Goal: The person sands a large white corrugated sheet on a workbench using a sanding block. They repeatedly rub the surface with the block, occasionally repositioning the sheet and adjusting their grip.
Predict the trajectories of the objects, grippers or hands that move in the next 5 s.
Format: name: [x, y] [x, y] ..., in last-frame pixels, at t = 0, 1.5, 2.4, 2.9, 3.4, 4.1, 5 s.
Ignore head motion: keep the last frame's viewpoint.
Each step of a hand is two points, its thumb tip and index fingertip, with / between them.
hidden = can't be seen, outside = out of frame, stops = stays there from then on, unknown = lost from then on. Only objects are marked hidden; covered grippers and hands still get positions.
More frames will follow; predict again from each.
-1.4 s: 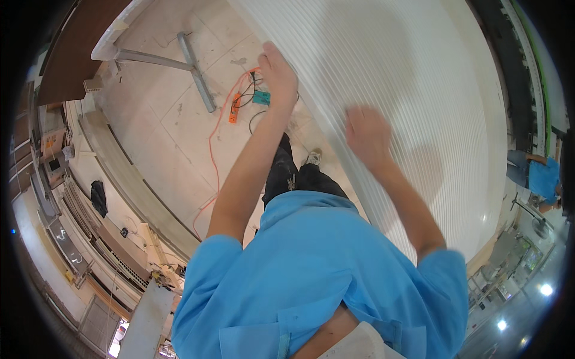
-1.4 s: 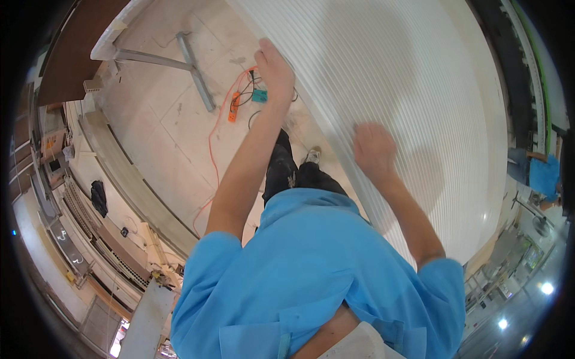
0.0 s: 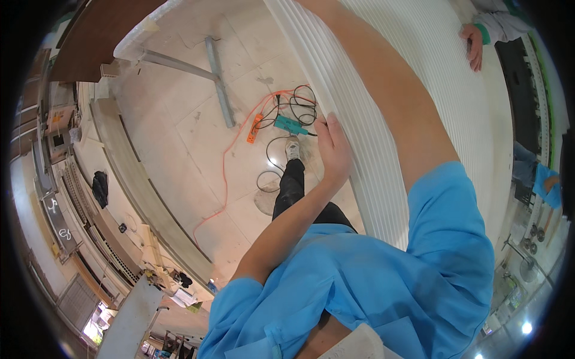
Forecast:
small brown sanding block: hidden [385, 148] [394, 207] [397, 198] [399, 211] [400, 229] hidden
left hand: [330, 117]/[336, 121] [322, 107]/[328, 111] [314, 96]/[326, 103] [318, 103]/[323, 106] [328, 119]/[336, 122] [307, 90]/[318, 94] [326, 117]/[332, 121]
right hand: outside [381, 148]/[385, 151] [393, 210]/[394, 208] [395, 196]/[398, 198] outside [400, 227]/[403, 229] outside

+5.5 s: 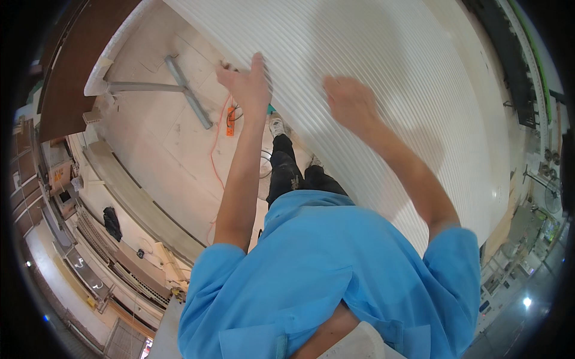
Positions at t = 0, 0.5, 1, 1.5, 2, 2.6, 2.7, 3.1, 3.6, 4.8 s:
small brown sanding block: hidden [372, 136] [375, 137] [378, 139] [380, 140] hidden hidden hidden [357, 105] [356, 108]
left hand: [256, 53]/[226, 61] [290, 55]/[249, 44] [291, 66]/[263, 53] [279, 59]/[254, 46] [280, 42]/[255, 24] [281, 50]/[260, 36] [282, 51]/[262, 35] [275, 43]/[264, 28] [270, 42]/[260, 27] [292, 43]/[278, 26]
right hand: [331, 90]/[330, 88] [370, 138]/[373, 139] outside [273, 24]/[273, 22] [378, 142]/[381, 143] outside outside [299, 34]/[303, 34] [355, 105]/[359, 107] [356, 109]/[359, 108]

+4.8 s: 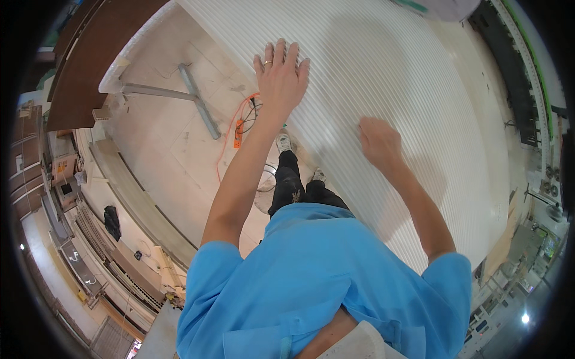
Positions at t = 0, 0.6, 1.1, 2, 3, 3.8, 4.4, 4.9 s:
small brown sanding block: [362, 127] [404, 164] [390, 154] [368, 116] [299, 30] [389, 148] [387, 154] [388, 157]
left hand: [305, 62]/[293, 45] [306, 60]/[286, 38] [306, 61]/[286, 38] [281, 62]/[264, 48] [286, 72]/[276, 54] [380, 156]/[380, 159] [377, 167]/[375, 156] [377, 167]/[377, 165]
right hand: [362, 128]/[365, 128] [399, 168]/[412, 152] [388, 152]/[397, 149] [365, 117]/[368, 116] [300, 34]/[302, 31] [400, 137]/[385, 134] [397, 148]/[386, 143] [390, 148]/[385, 148]

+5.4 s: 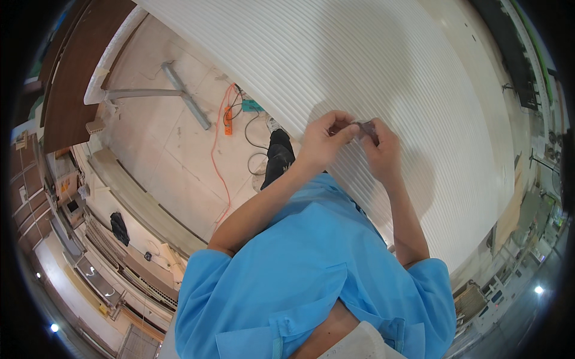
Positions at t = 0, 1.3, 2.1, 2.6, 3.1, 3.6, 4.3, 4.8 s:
small brown sanding block: [362, 130] [292, 29] [368, 109] [356, 90] outside [287, 18] [309, 32] [325, 45]
left hand: [354, 128]/[352, 127] [259, 62]/[257, 57] [228, 45]/[206, 40] [224, 40]/[194, 41] [235, 45]/[204, 43] [229, 41]/[195, 44] [235, 46]/[201, 46] [230, 38]/[196, 42]
right hand: [361, 129]/[363, 129] [291, 30]/[293, 28] [365, 107]/[365, 105] [356, 90]/[360, 90] outside [291, 21]/[293, 19] outside [324, 46]/[325, 43]

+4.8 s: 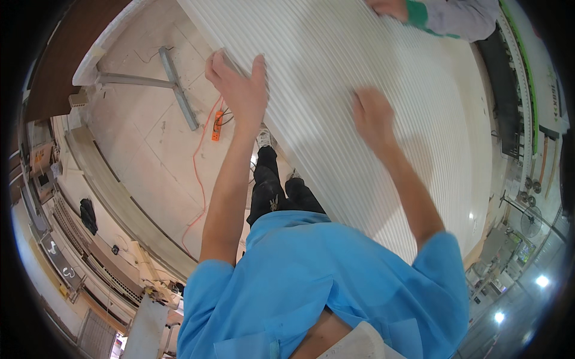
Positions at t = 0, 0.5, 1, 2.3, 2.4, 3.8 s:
small brown sanding block: [356, 95] [366, 123] hidden [322, 57] [368, 84] [314, 36]
left hand: [261, 59]/[220, 52] [260, 58]/[220, 51] [271, 72]/[233, 59] [250, 51]/[206, 47] [251, 51]/[207, 48] [254, 54]/[209, 52]
right hand: [355, 96]/[356, 93] [364, 119]/[367, 122] outside [334, 71]/[334, 69] [361, 83]/[363, 83] [321, 43]/[318, 39]

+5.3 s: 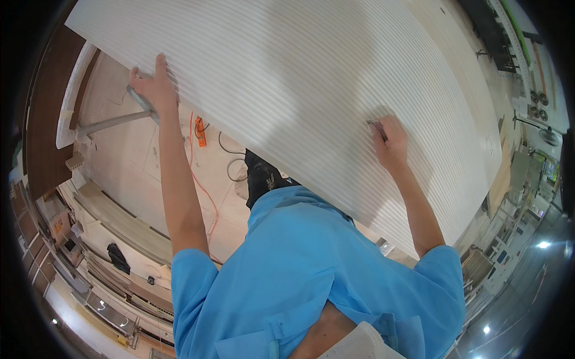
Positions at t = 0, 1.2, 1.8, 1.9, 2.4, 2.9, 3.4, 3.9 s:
small brown sanding block: [378, 129] hidden [380, 132] [397, 153] outside [220, 9] [375, 123] [289, 48]
left hand: [163, 55]/[136, 70] [181, 62]/[150, 74] [167, 56]/[139, 72] [166, 56]/[139, 72] [177, 61]/[147, 75] [171, 58]/[143, 74] [163, 57]/[137, 72] [169, 62]/[141, 77]
right hand: [374, 127]/[377, 125] outside [377, 131]/[377, 127] [393, 150]/[392, 146] outside [230, 15]/[231, 14] [372, 124]/[374, 123] [286, 47]/[288, 46]

